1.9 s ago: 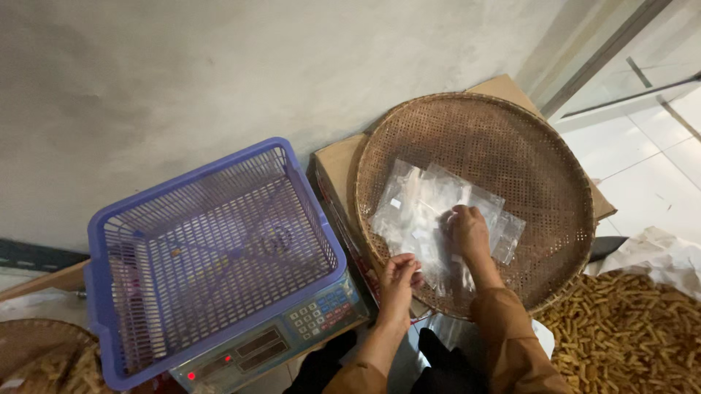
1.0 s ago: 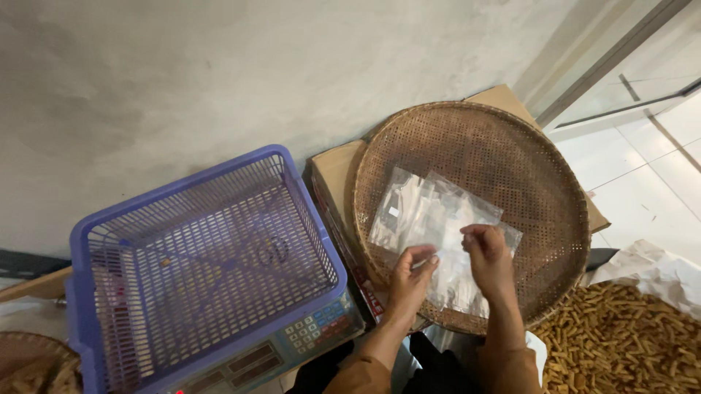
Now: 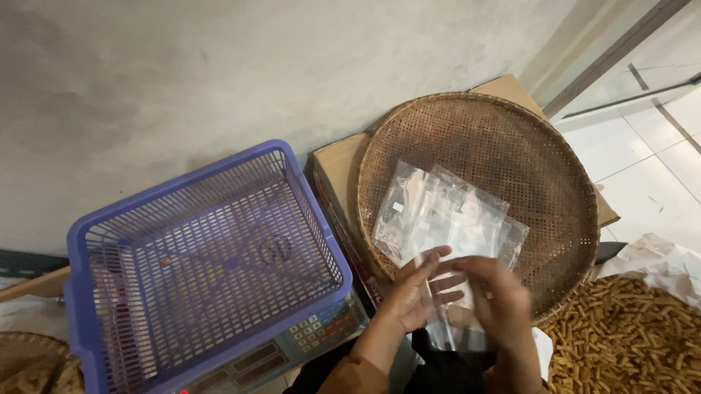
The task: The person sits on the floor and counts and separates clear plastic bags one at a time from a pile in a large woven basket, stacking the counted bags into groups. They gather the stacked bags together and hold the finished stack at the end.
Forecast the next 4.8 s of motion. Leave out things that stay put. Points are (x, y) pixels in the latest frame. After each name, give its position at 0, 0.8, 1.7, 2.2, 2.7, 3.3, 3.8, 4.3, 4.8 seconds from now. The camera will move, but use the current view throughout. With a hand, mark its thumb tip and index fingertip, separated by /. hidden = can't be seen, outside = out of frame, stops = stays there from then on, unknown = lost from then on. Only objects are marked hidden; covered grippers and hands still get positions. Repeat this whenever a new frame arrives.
stack of clear plastic bags: (449, 301) (404, 253) (401, 253) (403, 252) (409, 255) (414, 254) (411, 263) stops
clear plastic bag: hidden hidden (467, 250) (470, 247) (463, 225) hidden hidden hidden hidden
clear plastic bag: hidden hidden hidden hidden hidden hidden hidden (483, 246) (472, 233)
left hand: (433, 254)/(449, 255) (391, 250)/(399, 241) (387, 249)/(393, 240) (387, 248)/(394, 238) (391, 249)/(399, 239) (391, 243)/(409, 239) (387, 249)/(401, 239) (386, 252)/(397, 243) (390, 249)/(402, 240)
right hand: (466, 273)/(462, 268) (460, 203)/(473, 183) (442, 235)/(462, 216) (437, 222)/(470, 202) (470, 198)/(470, 193) (410, 278)/(401, 271) (467, 250)/(469, 232) (453, 247)/(475, 219) (503, 227)/(501, 224)

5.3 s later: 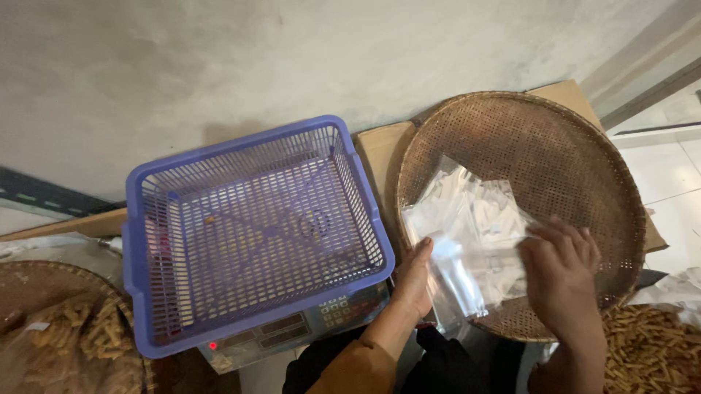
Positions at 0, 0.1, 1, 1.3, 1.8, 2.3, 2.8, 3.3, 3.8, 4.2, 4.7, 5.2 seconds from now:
stack of clear plastic bags: (447, 268) (445, 255) (431, 252) (433, 253) (432, 258) (439, 258) (438, 255) (438, 256) (451, 260) (449, 265) (438, 260) (432, 259)
clear plastic bag: hidden hidden (502, 248) (499, 253) (507, 231) (462, 256) hidden hidden hidden hidden hidden hidden
clear plastic bag: hidden hidden hidden hidden (443, 185) (443, 185) (443, 185) (443, 185) (443, 185) (443, 185) (447, 187) (457, 186)
left hand: (429, 238)/(442, 232) (428, 238)/(436, 233) (418, 242)/(420, 238) (419, 243)/(424, 238) (416, 249)/(423, 245) (426, 244)/(423, 236) (429, 252)/(416, 238) (428, 254)/(414, 240) (440, 250)/(435, 241) (440, 259)/(426, 241) (426, 263)/(411, 255) (421, 259)/(409, 251)
right hand: (523, 253)/(524, 248) (543, 249)/(544, 245) (506, 221)/(539, 210) (486, 247)/(520, 223) (555, 234)/(559, 229) (493, 253)/(495, 245) (474, 234)/(524, 222) (499, 229)/(520, 219) (533, 234)/(540, 216) (473, 240)/(475, 214) (444, 218)/(459, 174) (437, 189)/(481, 176)

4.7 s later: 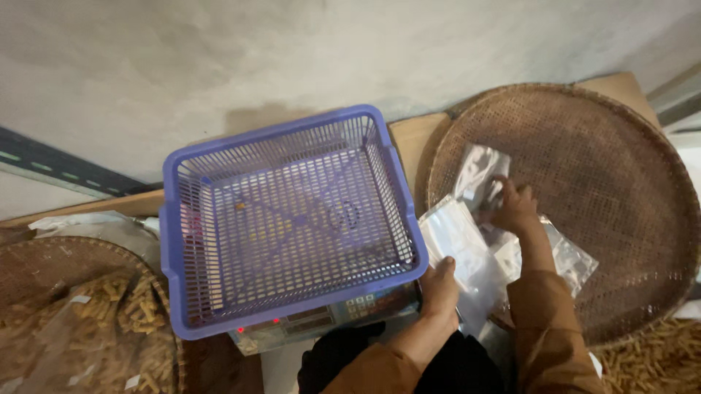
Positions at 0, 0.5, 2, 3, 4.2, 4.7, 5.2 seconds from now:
stack of clear plastic bags: (464, 258) (458, 257) (461, 257) (464, 259) (469, 251) (489, 276) (465, 264)
clear plastic bag: (559, 258) (559, 258) (543, 267) (626, 248) (550, 273) hidden hidden
left hand: (452, 261)/(436, 252) (447, 257)/(434, 248) (450, 255)/(447, 249) (454, 256)/(456, 249) (458, 247)/(459, 243) (485, 262)/(476, 247) (453, 259)/(447, 253)
right hand: (473, 216)/(492, 170) (467, 186)/(516, 174) (523, 255)/(576, 228) (644, 241)/(660, 228) (539, 271)/(592, 231) (484, 275)/(508, 201) (491, 203)/(534, 175)

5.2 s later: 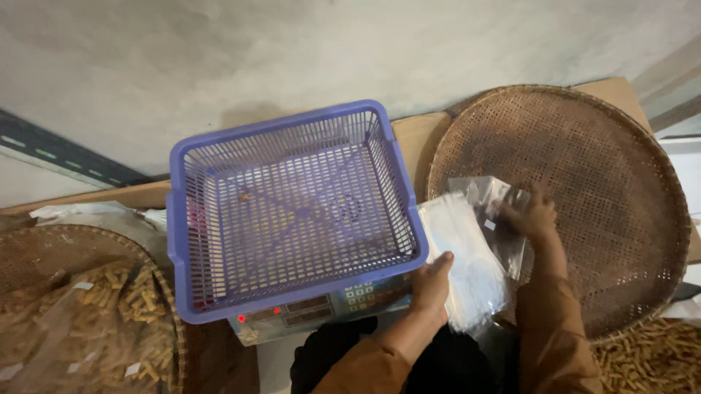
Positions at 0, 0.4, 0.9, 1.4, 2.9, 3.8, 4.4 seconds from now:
stack of clear plastic bags: (462, 260) (458, 258) (468, 282) (466, 304) (434, 392) (381, 358) (383, 361)
left hand: (450, 255)/(445, 249) (447, 257)/(442, 248) (459, 286)/(450, 266) (458, 306)/(449, 283) (392, 346)/(411, 329) (366, 373)/(362, 352) outside/(374, 384)
right hand: (488, 201)/(530, 175) (474, 215)/(523, 176) (492, 209)/(522, 192) (490, 216)/(538, 196) (444, 379)/(467, 327) (546, 366)/(494, 322) (457, 358)/(411, 323)

